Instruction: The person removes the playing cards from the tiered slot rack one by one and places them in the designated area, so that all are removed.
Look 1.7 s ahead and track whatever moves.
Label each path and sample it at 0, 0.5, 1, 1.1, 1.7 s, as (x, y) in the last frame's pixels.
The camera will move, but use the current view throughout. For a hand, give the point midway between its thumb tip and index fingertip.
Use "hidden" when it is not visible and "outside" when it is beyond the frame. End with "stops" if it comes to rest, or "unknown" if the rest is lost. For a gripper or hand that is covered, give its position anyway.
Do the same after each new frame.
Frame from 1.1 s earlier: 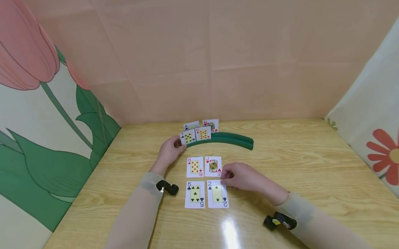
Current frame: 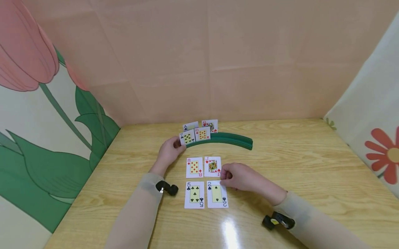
right hand: (229, 182) (229, 181) (229, 161) (229, 154) (230, 127)

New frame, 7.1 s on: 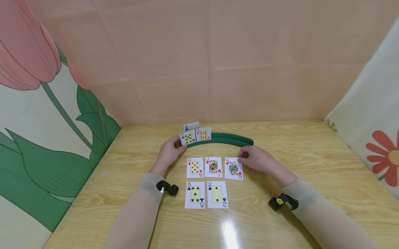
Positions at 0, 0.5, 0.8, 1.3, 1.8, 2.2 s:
right hand: (245, 160) (245, 160) (245, 160) (245, 159) (241, 150) (230, 133)

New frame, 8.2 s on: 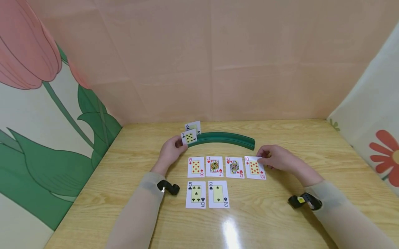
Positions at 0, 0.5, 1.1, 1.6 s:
right hand: (265, 160) (265, 160) (259, 150) (239, 135)

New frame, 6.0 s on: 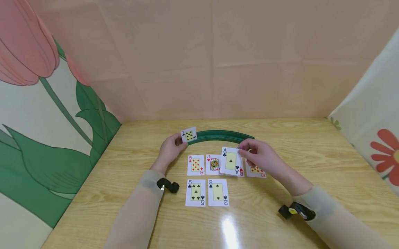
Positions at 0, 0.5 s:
ace of clubs playing card: (231, 161) (236, 172)
right hand: (246, 152) (250, 162)

